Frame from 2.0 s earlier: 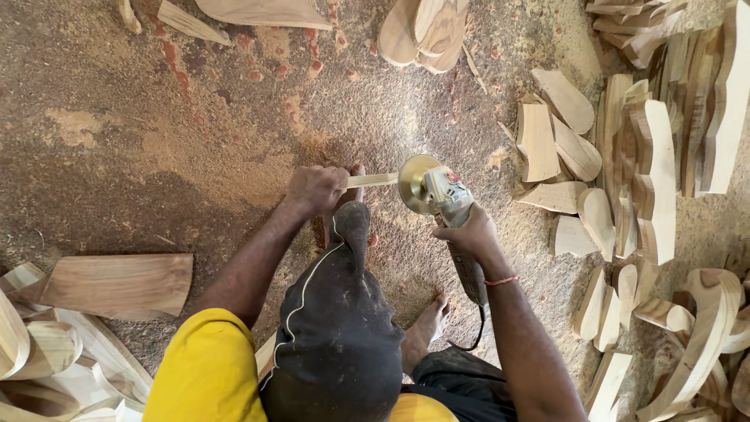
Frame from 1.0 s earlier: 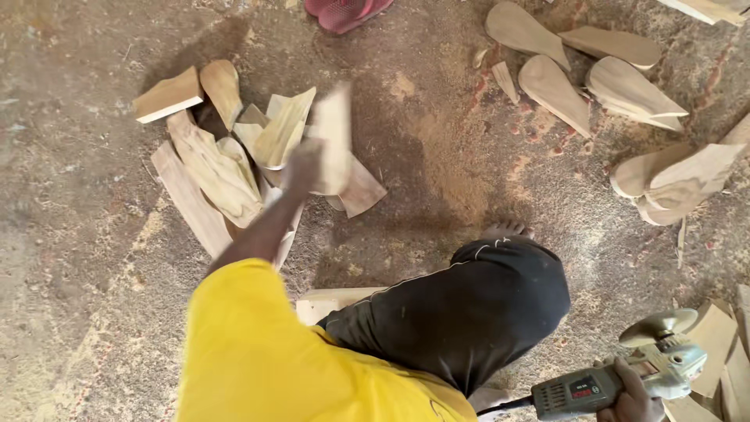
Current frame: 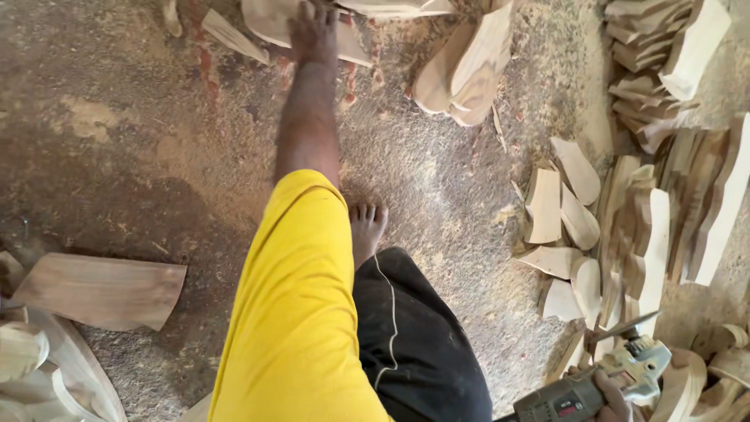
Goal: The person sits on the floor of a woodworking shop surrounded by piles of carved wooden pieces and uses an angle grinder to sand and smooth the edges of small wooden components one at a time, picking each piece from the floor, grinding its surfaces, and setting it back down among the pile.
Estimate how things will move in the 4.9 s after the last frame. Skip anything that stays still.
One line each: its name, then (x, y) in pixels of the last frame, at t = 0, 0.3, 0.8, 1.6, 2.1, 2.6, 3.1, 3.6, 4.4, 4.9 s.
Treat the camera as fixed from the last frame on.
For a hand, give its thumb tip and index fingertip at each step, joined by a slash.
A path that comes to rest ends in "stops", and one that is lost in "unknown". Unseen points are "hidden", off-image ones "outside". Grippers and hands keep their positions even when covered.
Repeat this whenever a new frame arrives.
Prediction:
angle grinder: (604, 384) (580, 376) (508, 339) (442, 275) (463, 275) (452, 268) (457, 273) (461, 272) (486, 311) (441, 275)
teardrop-shaped wooden piece: (299, 28) (306, 73) (384, 222) (372, 212) (376, 213) (375, 212) (376, 213) (379, 213) (416, 230) (398, 229)
left hand: (330, 42)/outside (295, 79)/(306, 46) (372, 224)/(369, 221) (362, 211)/(355, 209) (361, 212)/(359, 209) (363, 208)/(358, 208) (361, 211)/(358, 210) (363, 210)/(358, 210) (388, 229)/(387, 225) (385, 228)/(380, 228)
right hand: (601, 363)/(579, 355) (581, 367)/(578, 355) (488, 344)/(496, 334) (422, 288)/(440, 271) (437, 293)/(458, 280) (430, 289)/(451, 270) (435, 288)/(454, 271) (440, 292)/(457, 280) (466, 318)/(480, 307) (427, 298)/(446, 278)

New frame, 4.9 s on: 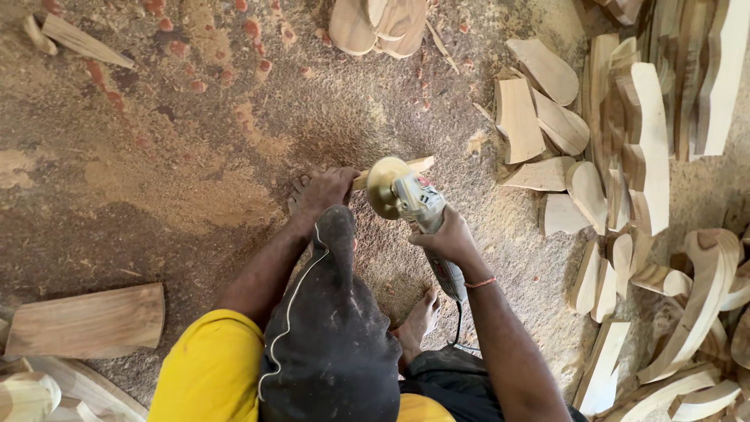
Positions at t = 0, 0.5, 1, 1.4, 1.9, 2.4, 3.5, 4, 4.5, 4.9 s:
angle grinder: (424, 213) (461, 199) (453, 210) (440, 202) (479, 189) (488, 227) (421, 204) (464, 200) (430, 213) (450, 204)
teardrop-shaped wooden piece: (366, 179) (382, 174) (381, 175) (374, 174) (389, 171) (379, 149) (363, 170) (381, 168) stops
left hand: (354, 182)/(351, 184) (359, 186)/(356, 179) (359, 181)/(355, 177) (360, 182)/(354, 180) (358, 185)/(355, 180) (338, 146)/(346, 148) (350, 177)/(349, 169) stops
right hand: (414, 240)/(432, 215) (444, 225)/(465, 203) (436, 232)/(454, 209) (429, 229)/(448, 204) (465, 218)/(487, 202) (466, 242)/(479, 236) (406, 229)/(428, 201) (446, 219)/(466, 206) (415, 236)/(431, 214) (434, 224)/(450, 208)

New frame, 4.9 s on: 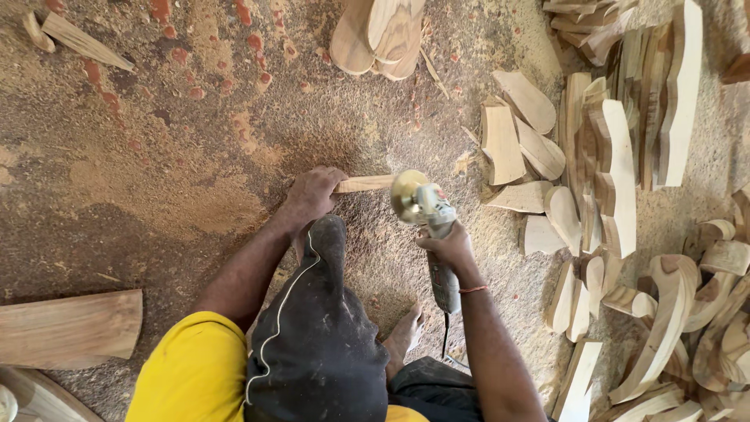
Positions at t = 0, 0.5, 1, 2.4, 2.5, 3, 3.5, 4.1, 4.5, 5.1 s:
angle grinder: (436, 223) (465, 246) (448, 255) (406, 238) (401, 237) (437, 234) (426, 237) (394, 240) (434, 246) (449, 289)
teardrop-shaped wooden piece: (369, 183) (359, 149) (362, 171) (352, 195) (351, 195) (351, 191) (343, 195) (346, 195) (350, 193) (346, 181)
left hand: (340, 196)/(343, 183) (348, 208)/(315, 179) (350, 135)/(357, 109) (324, 198)/(317, 175) (324, 201)/(316, 185) (326, 200)/(316, 202) (321, 204)/(312, 207) (318, 206)/(309, 208) (326, 201)/(319, 200) (349, 190)/(347, 181)
right hand: (420, 242)/(436, 227) (452, 250)/(460, 245) (430, 259)/(438, 247) (397, 269)/(418, 240) (396, 269)/(416, 238) (424, 241)/(429, 233) (411, 256)/(418, 239) (393, 268)/(407, 243) (423, 250)/(425, 243) (439, 294)/(441, 274)

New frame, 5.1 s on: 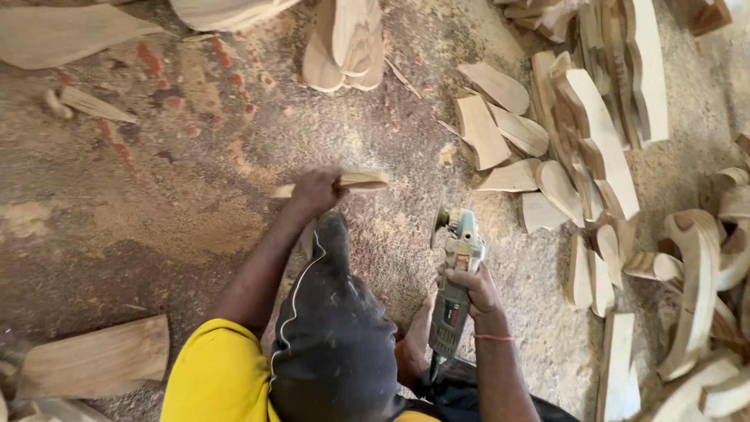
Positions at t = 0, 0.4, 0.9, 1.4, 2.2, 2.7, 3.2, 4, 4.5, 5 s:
angle grinder: (458, 267) (435, 245) (411, 236) (404, 229) (403, 234) (394, 243) (388, 252) (409, 252) (423, 246) (394, 249)
teardrop-shaped wooden piece: (342, 183) (325, 181) (322, 182) (322, 182) (319, 183) (322, 184) (321, 184) (331, 165) (338, 174) (332, 175)
left hand: (347, 191)/(343, 183) (338, 189)/(328, 181) (336, 188)/(325, 182) (333, 190)/(327, 183) (328, 191)/(321, 184) (324, 193)/(317, 186) (322, 194)/(321, 183) (329, 180)/(325, 162) (335, 184)/(339, 172) (334, 185)/(335, 173)
right hand: (449, 273)/(448, 256) (420, 258)/(428, 249) (393, 245)/(406, 230) (386, 249)/(403, 232) (384, 246)/(399, 233) (382, 252)/(389, 242) (380, 248)/(376, 246) (404, 252)/(399, 247) (408, 254)/(412, 242) (385, 249)/(385, 234)

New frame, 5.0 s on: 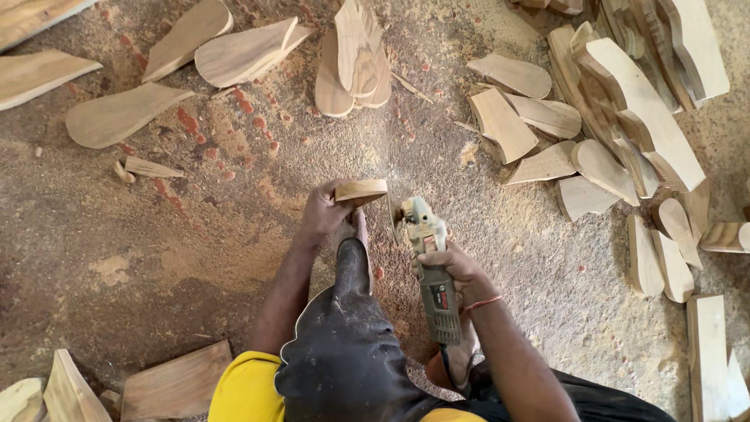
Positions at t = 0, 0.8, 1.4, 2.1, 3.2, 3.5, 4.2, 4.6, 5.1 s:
angle grinder: (429, 256) (429, 255) (443, 247) (433, 250) (432, 253) (460, 257) (472, 234) (487, 216) (458, 184)
teardrop-shaped wooden piece: (357, 191) (345, 189) (354, 201) (351, 203) (350, 202) (325, 193) (246, 222) (181, 252) outside
left hand: (361, 201)/(361, 189) (349, 197)/(346, 180) (355, 207)/(356, 196) (356, 209)/(355, 202) (351, 210)/(350, 200) (299, 191)/(294, 185) (177, 236)/(185, 209) (141, 263)/(138, 256) (212, 353)/(232, 345)
right hand: (419, 256)/(418, 241) (421, 256)/(418, 245) (425, 260)/(432, 241) (419, 265)/(425, 250) (416, 259)/(422, 250) (449, 258)/(454, 249) (462, 235)/(462, 223) (492, 236)/(475, 206) (443, 176)/(442, 161)

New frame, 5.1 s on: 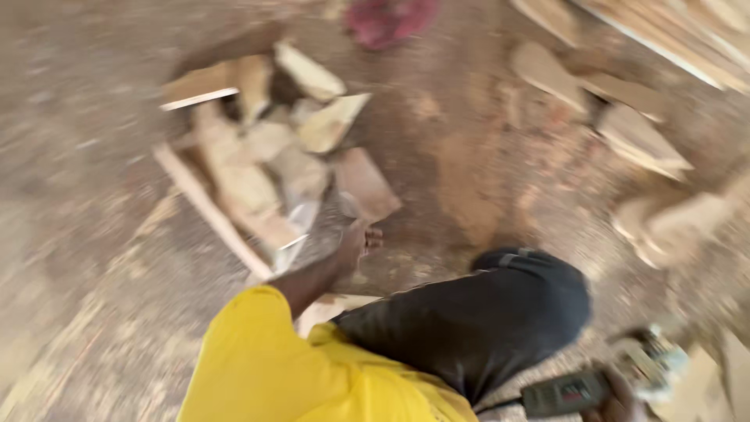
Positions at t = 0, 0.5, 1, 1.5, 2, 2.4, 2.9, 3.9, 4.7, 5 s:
angle grinder: (609, 381) outside outside outside outside (556, 388) (546, 364) (549, 375) outside outside
teardrop-shaped wooden piece: (633, 215) (633, 215) (648, 217) (579, 230) (510, 276) (513, 279) (510, 277) (511, 280) (535, 280) (550, 316)
left hand: (366, 208)/(374, 221) (574, 185)/(565, 181) (638, 234)/(645, 206) (548, 232)/(547, 219) (488, 259)/(496, 256) (504, 271)/(504, 266) (500, 270)/(498, 268) (501, 271)/(501, 267) (512, 271)/(514, 267) (526, 305)/(529, 299)
right hand: (611, 362)/(621, 355) outside outside outside outside (537, 376)/(544, 382) (527, 357)/(542, 360) (526, 370)/(545, 378) outside outside

